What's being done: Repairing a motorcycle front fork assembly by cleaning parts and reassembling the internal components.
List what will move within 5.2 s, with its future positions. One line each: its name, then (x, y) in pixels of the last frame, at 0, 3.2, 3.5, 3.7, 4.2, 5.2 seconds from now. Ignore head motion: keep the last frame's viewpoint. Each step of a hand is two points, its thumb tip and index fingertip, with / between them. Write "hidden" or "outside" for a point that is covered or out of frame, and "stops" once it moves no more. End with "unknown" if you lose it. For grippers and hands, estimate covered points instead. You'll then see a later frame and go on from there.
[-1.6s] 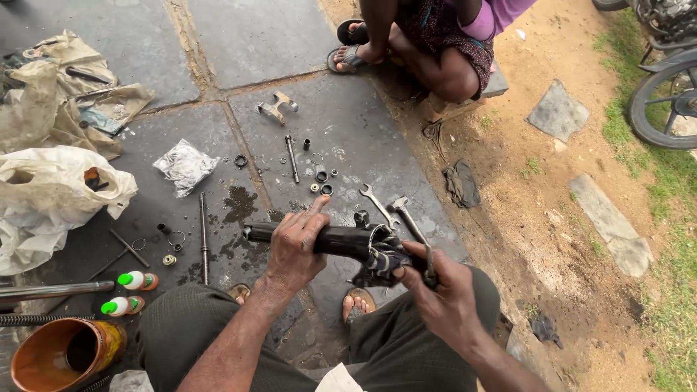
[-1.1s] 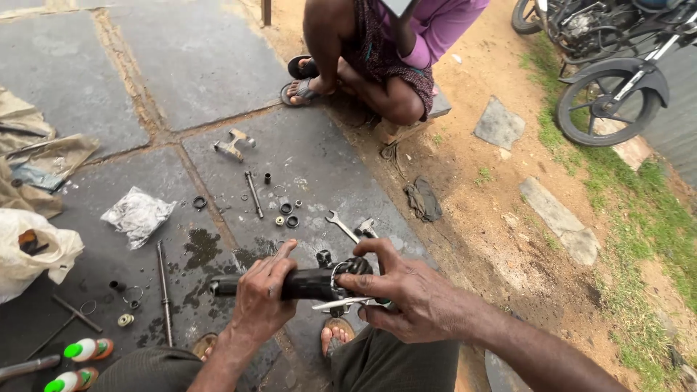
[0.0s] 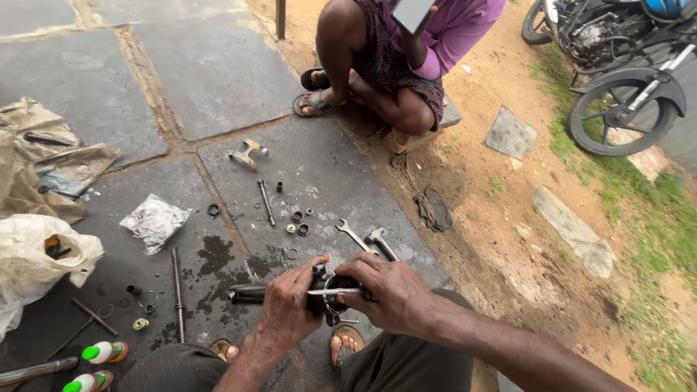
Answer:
black fork outer tube: (292, 295) (271, 230) (263, 234) (245, 239) (258, 249) (257, 262)
dark striped rag: (341, 287) (290, 219) (281, 220) (261, 222) (287, 235) (297, 263)
green-handled screwdriver: (354, 291) hidden hidden (273, 274) (281, 286) (341, 265)
left hand: (320, 295)/(320, 259) (292, 230)/(275, 212) (283, 231)/(265, 209) (273, 233)/(254, 214) (287, 244)/(271, 229) (292, 258)/(279, 220)

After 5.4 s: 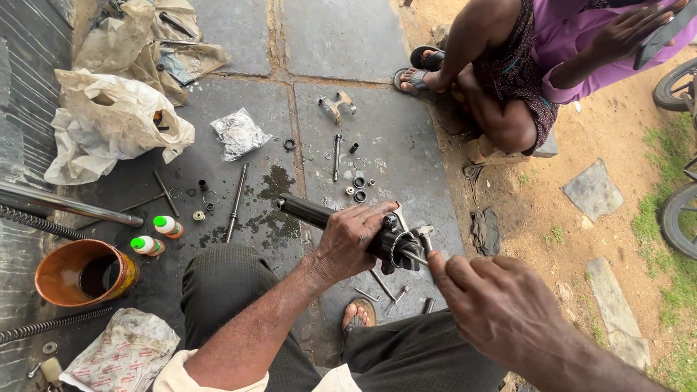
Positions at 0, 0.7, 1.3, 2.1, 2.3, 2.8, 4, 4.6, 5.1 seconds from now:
black fork outer tube: (343, 224) (346, 231) (346, 233) (330, 213) (331, 220) (337, 227) (341, 242) (339, 241) (357, 250)
dark striped rag: (407, 253) (420, 272) (415, 291) (387, 279) (387, 261) (390, 252) (404, 278) (394, 267) (378, 292)
green-handled screwdriver: (429, 265) hidden hidden (419, 296) (435, 290) (421, 260) (421, 253) (420, 222) (373, 245)
left hand: (380, 241)/(392, 207) (382, 245)/(393, 216) (380, 252)/(388, 234) (384, 235)/(381, 235) (383, 238)/(381, 228) (378, 241)/(387, 219) (386, 250)/(385, 228) (400, 248)/(391, 225) (388, 265)/(395, 240)
right hand: (458, 291)/(430, 254) (438, 275)/(419, 247) (431, 268)/(415, 251) (414, 276)/(411, 286) (446, 302)/(436, 285) (409, 260)/(414, 257) (417, 261)/(412, 241) (415, 235)/(415, 233) (383, 258)/(385, 249)

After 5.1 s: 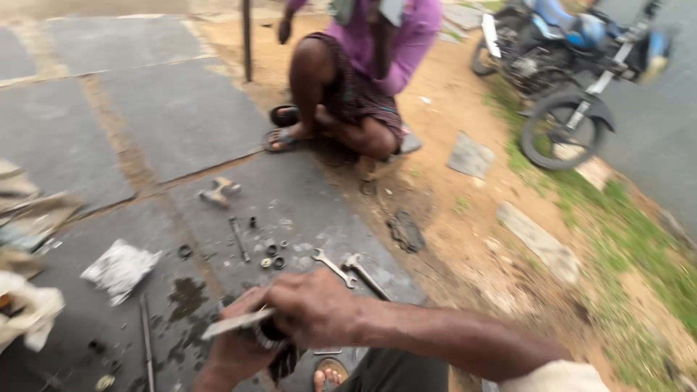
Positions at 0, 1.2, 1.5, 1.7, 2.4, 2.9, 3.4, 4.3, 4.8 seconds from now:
black fork outer tube: (253, 327) (293, 306) (269, 309) (237, 318) (289, 309) (274, 323) (269, 326) (232, 315) (228, 311)
dark striped rag: (283, 357) (297, 267) (302, 281) (289, 269) (318, 250) (291, 358) (309, 316) (315, 317) (289, 322)
green-handled screwdriver: (259, 316) (299, 278) (294, 269) (310, 267) (374, 226) (329, 324) (318, 322) (326, 309) (315, 327)
left hand: (291, 323)/(284, 297) (303, 332)/(307, 307) (301, 308)/(297, 297) (293, 296)/(285, 286) (294, 327)/(290, 268) (300, 335)/(306, 281) (304, 329)/(304, 289) (300, 297)/(278, 274) (280, 297)/(270, 274)
right hand: (275, 323)/(273, 313) (295, 295)/(292, 280) (310, 278)/(306, 268) (316, 273)/(317, 266) (343, 239)/(342, 231) (321, 308)/(300, 301) (310, 310)/(299, 298) (319, 309)/(304, 295) (313, 314)/(299, 296)

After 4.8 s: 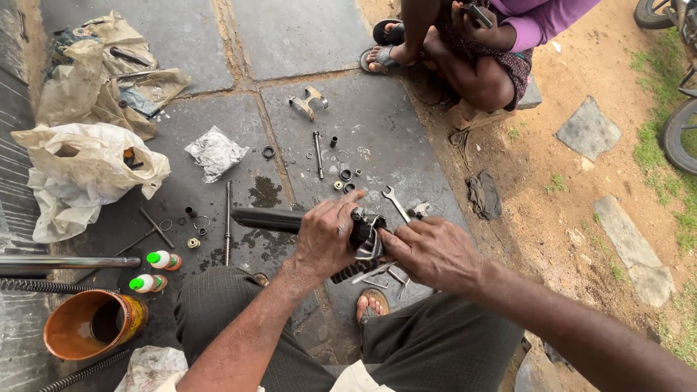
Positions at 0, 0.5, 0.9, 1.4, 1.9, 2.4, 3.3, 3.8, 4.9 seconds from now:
black fork outer tube: (307, 226) (296, 220) (343, 223) (308, 214) (228, 201) (273, 224) (283, 219) (298, 219) (388, 239)
dark striped rag: (362, 257) (357, 261) (418, 214) (380, 195) (297, 198) (347, 275) (315, 226) (304, 228) (379, 196)
green-handled screwdriver: (383, 269) (403, 235) (451, 239) (418, 201) (375, 169) (356, 264) (331, 311) stops
left hand: (357, 230)/(355, 204) (352, 204)/(346, 203) (365, 224)/(351, 204) (344, 223)/(330, 178) (248, 183)/(229, 168) (278, 188)/(256, 168) (293, 187)/(274, 171) (310, 199)/(305, 177) (375, 292)/(378, 280)
right hand: (387, 257)/(378, 235) (379, 223)/(379, 238) (441, 221)/(430, 222) (402, 184)/(393, 184) (346, 153)/(342, 144) (348, 251)/(351, 251) (331, 243)/(333, 241) (284, 247)/(292, 201) (461, 211)/(416, 149)

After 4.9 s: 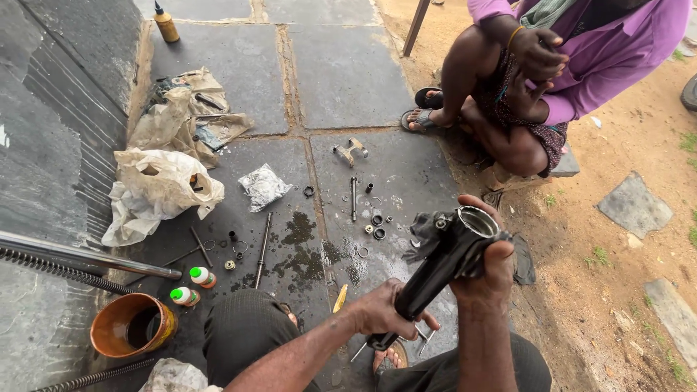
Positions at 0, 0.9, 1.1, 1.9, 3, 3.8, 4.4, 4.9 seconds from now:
black fork outer tube: (430, 278) (424, 256) (424, 257) (419, 257) (412, 202) (313, 237) (309, 235) (293, 223)
dark striped rag: (427, 234) (462, 221) (462, 224) (416, 217) (406, 276) (386, 332) (369, 327) (380, 304)
left hand: (412, 334)/(416, 322) (409, 291)/(397, 281) (408, 287)/(395, 277) (419, 300)/(420, 275) (391, 251)/(394, 209) (305, 223)/(309, 203) (322, 205)/(316, 203) (301, 200)/(293, 198)
right hand: (500, 251)/(461, 198) (459, 215)/(474, 191) (437, 210)/(451, 199) (421, 207)/(453, 171) (390, 273)/(408, 247) (372, 344)/(365, 315) (359, 312)/(363, 315) (405, 271)/(367, 275)

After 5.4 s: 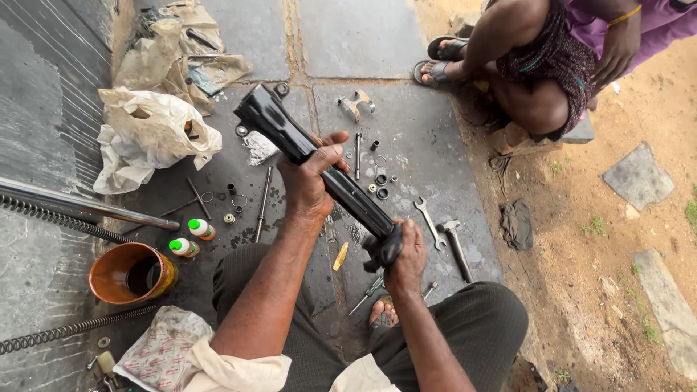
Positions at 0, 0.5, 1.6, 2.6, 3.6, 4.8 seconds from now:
black fork outer tube: (325, 176) (333, 173) (329, 165) (337, 169) (336, 167) (317, 167)
dark striped rag: (383, 250) (405, 225) (506, 232) (401, 237) (399, 243) (397, 261)
left hand: (336, 150)/(325, 142) (347, 164)/(339, 146) (361, 170)/(353, 157) (358, 178)/(361, 165) (354, 161)/(356, 156) (331, 158)/(326, 150)
right hand: (407, 223)/(394, 219) (435, 211)/(407, 208) (529, 228)/(514, 215) (406, 229)/(400, 222) (419, 257)/(399, 242) (416, 254)/(415, 245)

